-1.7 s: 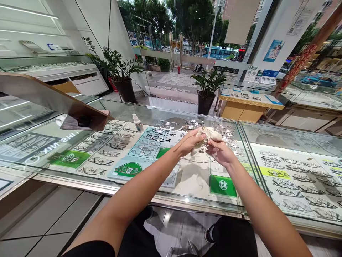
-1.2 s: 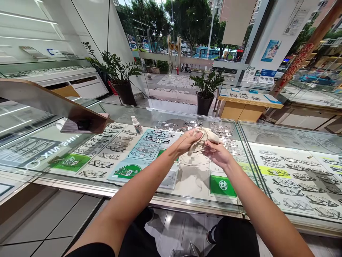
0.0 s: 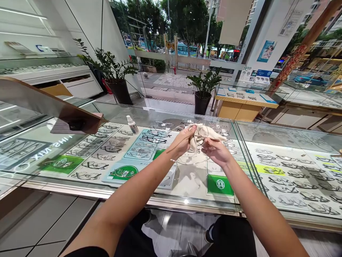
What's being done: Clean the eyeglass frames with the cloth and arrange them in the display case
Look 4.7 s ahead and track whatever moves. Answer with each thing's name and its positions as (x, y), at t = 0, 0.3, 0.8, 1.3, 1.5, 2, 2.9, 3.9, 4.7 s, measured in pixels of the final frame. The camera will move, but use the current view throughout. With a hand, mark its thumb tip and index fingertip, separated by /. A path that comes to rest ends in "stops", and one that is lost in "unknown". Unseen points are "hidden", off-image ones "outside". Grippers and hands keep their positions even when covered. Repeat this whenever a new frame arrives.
beige cleaning cloth: (202, 135) (197, 132) (198, 132) (162, 137) (133, 141) (125, 153) (119, 153) stops
thin rose-gold eyeglasses: (199, 141) (204, 139) (215, 137) (222, 133) (223, 133) (224, 133) (220, 135) (215, 128) (227, 82)
left hand: (198, 125)/(199, 130) (195, 122)/(196, 126) (194, 121)/(194, 126) (158, 122)/(158, 126) (130, 127)/(132, 131) (129, 141)/(120, 138) (216, 140)/(217, 138) (197, 121)/(198, 122) (190, 77)/(192, 73)
right hand: (207, 139)/(206, 141) (213, 136)/(214, 137) (223, 130)/(224, 133) (227, 127)/(228, 129) (229, 127)/(228, 128) (228, 129)/(227, 128) (228, 126)/(226, 125) (238, 127)/(234, 123) (266, 89)/(257, 89)

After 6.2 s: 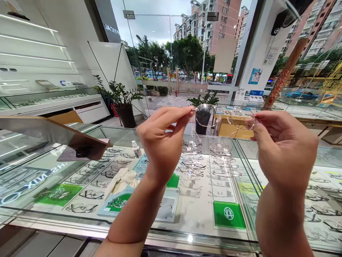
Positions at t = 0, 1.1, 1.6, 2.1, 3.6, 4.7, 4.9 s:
thin rose-gold eyeglasses: (222, 117) (222, 114) (218, 112) (218, 112) (213, 110) stops
left hand: (192, 115)/(196, 109) (190, 111)/(191, 105) (190, 111)/(194, 106) (193, 114)/(199, 108) (189, 107)/(190, 106) stops
right hand: (255, 122)/(251, 117) (257, 121)/(253, 112) (246, 114)/(243, 106) (242, 114)/(240, 109) (238, 110)/(236, 106) (237, 110)/(234, 109) (235, 111)/(233, 109)

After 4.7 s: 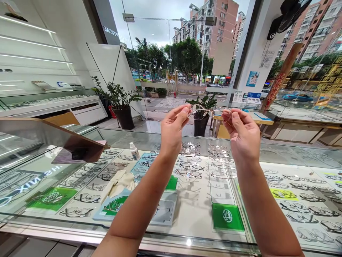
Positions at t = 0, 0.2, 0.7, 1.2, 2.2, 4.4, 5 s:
thin rose-gold eyeglasses: (208, 113) (209, 111) (208, 113) (206, 113) (196, 115) hidden hidden
white drawer: hidden hidden hidden hidden hidden outside (194, 252)
left hand: (188, 108)/(188, 107) (188, 108)/(188, 108) (185, 107)/(191, 109) (185, 106)/(189, 108) (199, 112)/(195, 120) outside (171, 241)/(167, 252)
right hand: (234, 112)/(232, 111) (233, 113)/(231, 111) (229, 113)/(228, 112) (225, 115)/(224, 114) (203, 136)/(198, 131) unknown

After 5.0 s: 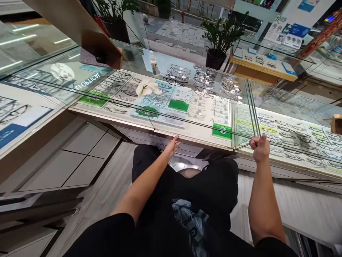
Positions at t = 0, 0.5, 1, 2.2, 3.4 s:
thin rose-gold eyeglasses: hidden hidden hidden (225, 78) (194, 138)
white drawer: (193, 143) (191, 149) (190, 152) stops
left hand: (180, 134)/(177, 139) (180, 155)/(176, 156) (175, 126)/(168, 108) (171, 133)/(163, 114) (175, 140)/(165, 118)
right hand: (265, 136)/(256, 150) (273, 147)/(267, 163) (272, 112)/(280, 130) (226, 85)/(228, 82) (204, 154)/(200, 139)

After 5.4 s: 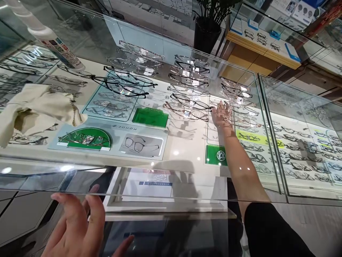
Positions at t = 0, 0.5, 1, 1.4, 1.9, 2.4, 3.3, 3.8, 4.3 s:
thin metal eyeglasses: (236, 96) (236, 96) (236, 96) (236, 96) (236, 96) (236, 92) (254, 96) hidden (213, 166)
right hand: (214, 110)/(218, 103) (168, 135)/(173, 138) (148, 225)/(154, 205) outside/(179, 220) (233, 98)/(241, 88) (228, 85)/(233, 93) (252, 87)/(260, 72) unknown

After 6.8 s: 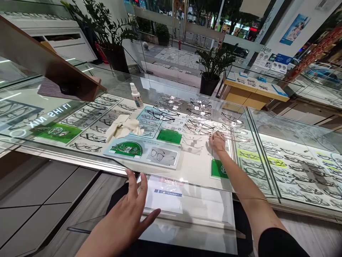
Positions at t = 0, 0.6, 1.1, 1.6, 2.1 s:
thin metal eyeglasses: (218, 136) (225, 142) hidden hidden hidden
thin metal eyeglasses: (232, 119) (232, 119) (233, 117) (234, 116) (237, 111)
right hand: (207, 139)/(209, 137) (161, 216)/(175, 214) (237, 121)/(240, 143) (229, 121)/(231, 118) (237, 114)/(235, 111)

